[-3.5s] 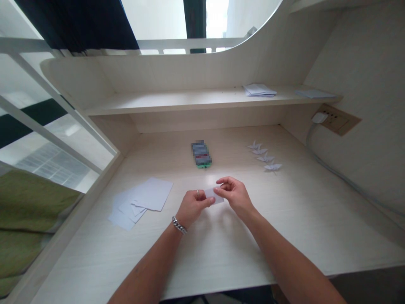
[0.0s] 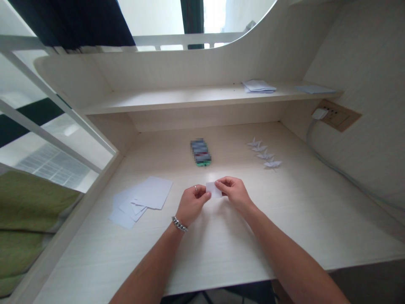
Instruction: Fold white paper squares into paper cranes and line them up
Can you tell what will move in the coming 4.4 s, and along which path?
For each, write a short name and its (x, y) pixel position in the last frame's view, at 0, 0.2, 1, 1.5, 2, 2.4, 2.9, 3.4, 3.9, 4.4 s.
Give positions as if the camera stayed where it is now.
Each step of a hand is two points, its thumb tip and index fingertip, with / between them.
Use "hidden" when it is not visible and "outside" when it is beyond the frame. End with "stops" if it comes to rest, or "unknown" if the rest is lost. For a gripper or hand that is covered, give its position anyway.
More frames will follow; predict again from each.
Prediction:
folded white paper square: (213, 189) (212, 193) (215, 186) (211, 187) (210, 191) (208, 186) (208, 196) (207, 195) (206, 185) (210, 182)
left hand: (213, 194)/(211, 196) (211, 189)/(209, 193) (213, 194)/(212, 187) (214, 191)/(208, 189) (210, 186)/(208, 189) (210, 188)/(205, 186) (210, 189)/(206, 191) (208, 188)/(205, 190) (210, 192)/(206, 187) (198, 184)/(194, 179)
right hand: (214, 183)/(215, 186) (213, 184)/(214, 189) (218, 178)/(219, 186) (211, 190)/(213, 191) (210, 189)/(213, 183) (208, 189)/(212, 193) (209, 190)/(211, 191) (209, 189)/(209, 191) (208, 192)/(209, 191) (211, 192)/(212, 190)

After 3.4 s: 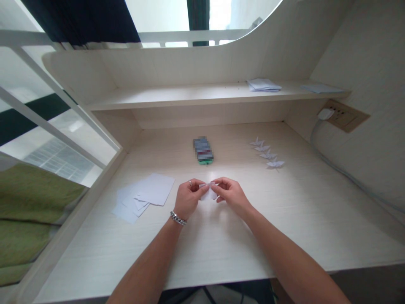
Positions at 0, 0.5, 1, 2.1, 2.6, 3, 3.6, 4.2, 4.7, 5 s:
folded white paper square: (209, 193) (209, 183) (213, 180) (211, 194) (212, 197) (211, 197) (210, 198) (211, 199) (211, 195) (211, 195)
left hand: (210, 186)/(207, 188) (212, 190)/(208, 185) (201, 182)/(196, 176) (210, 189)/(209, 189) (211, 193)/(210, 191) (210, 193)/(209, 191) (209, 192)/(209, 192) (211, 195)/(211, 194) (206, 189)/(210, 186) (210, 189)/(208, 184)

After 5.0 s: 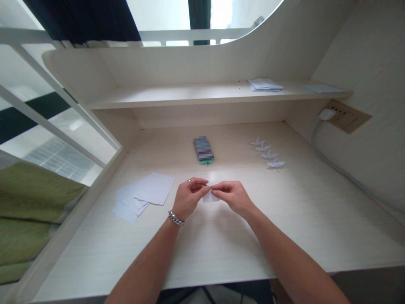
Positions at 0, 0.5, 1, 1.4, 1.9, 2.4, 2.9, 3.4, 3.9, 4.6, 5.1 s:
right hand: (212, 192)/(210, 190) (212, 193)/(210, 191) (212, 192)/(209, 191) (212, 192)/(210, 190) (213, 192)/(210, 191) (211, 193)/(210, 193) (210, 194)/(210, 193) (210, 193)/(209, 191) (209, 195)/(208, 193) (209, 192)/(210, 196) (209, 193)/(212, 198)

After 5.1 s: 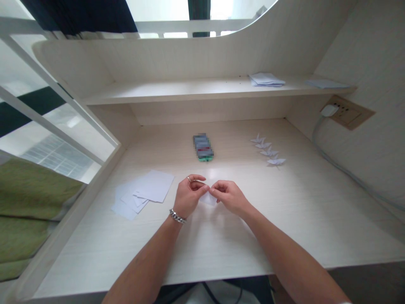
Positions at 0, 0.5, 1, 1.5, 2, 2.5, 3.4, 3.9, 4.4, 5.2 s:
folded white paper square: (208, 195) (207, 195) (204, 194) (205, 195) (208, 194) (206, 191) (205, 185) (206, 187) (205, 187) (207, 191)
left hand: (211, 187)/(205, 180) (209, 186)/(203, 179) (208, 184)/(200, 177) (209, 187)/(203, 180) (210, 184)/(207, 183) (208, 182)/(206, 187) (207, 181)/(205, 186) (209, 182)/(207, 188) (208, 183)/(206, 188) (208, 181)/(207, 185)

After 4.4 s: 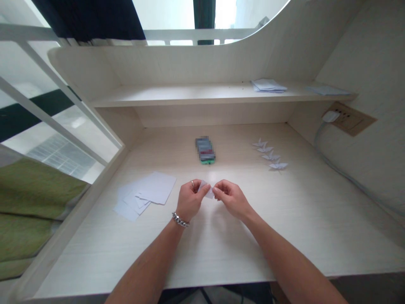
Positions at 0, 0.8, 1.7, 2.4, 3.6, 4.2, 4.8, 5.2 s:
folded white paper square: (208, 190) (209, 194) (212, 198) (204, 187) (209, 191) (204, 194) (209, 196) (217, 184)
left hand: (211, 186)/(209, 191) (210, 183)/(209, 187) (214, 187)/(212, 192) (202, 177)/(199, 179) (208, 182)/(207, 185) (205, 183)/(203, 187) (212, 186)/(209, 188) (216, 189)/(212, 184)
right hand: (213, 189)/(214, 194) (212, 190)/(214, 194) (213, 192)/(215, 196) (216, 186)/(216, 189) (217, 187)/(216, 191) (216, 193)/(216, 196) (214, 193)/(215, 198) (220, 180)/(219, 183)

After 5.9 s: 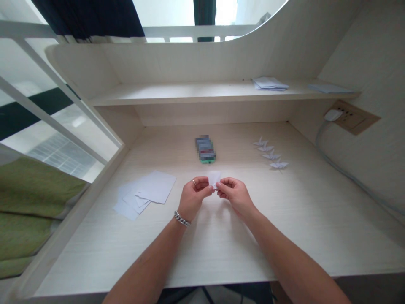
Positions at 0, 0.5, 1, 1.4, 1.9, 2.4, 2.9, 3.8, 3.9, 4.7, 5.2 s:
folded white paper square: (215, 179) (212, 179) (214, 186) (212, 190) (212, 195) (212, 194) (213, 193) (213, 195) stops
left hand: (215, 187)/(210, 181) (215, 189)/(210, 184) (216, 193)/(215, 190) (218, 192)/(214, 190) (215, 192)/(212, 189) (213, 191)/(211, 189) (214, 191)/(213, 189) (215, 193)/(214, 194) stops
right hand: (215, 183)/(218, 186) (213, 187)/(215, 186) (217, 185)/(220, 186) (217, 187)/(220, 188) (216, 192)/(216, 191) (218, 193)/(216, 189) (217, 190)/(217, 188) (218, 191)/(217, 188) (218, 191)/(217, 188) (216, 192)/(214, 194) (217, 190)/(215, 195)

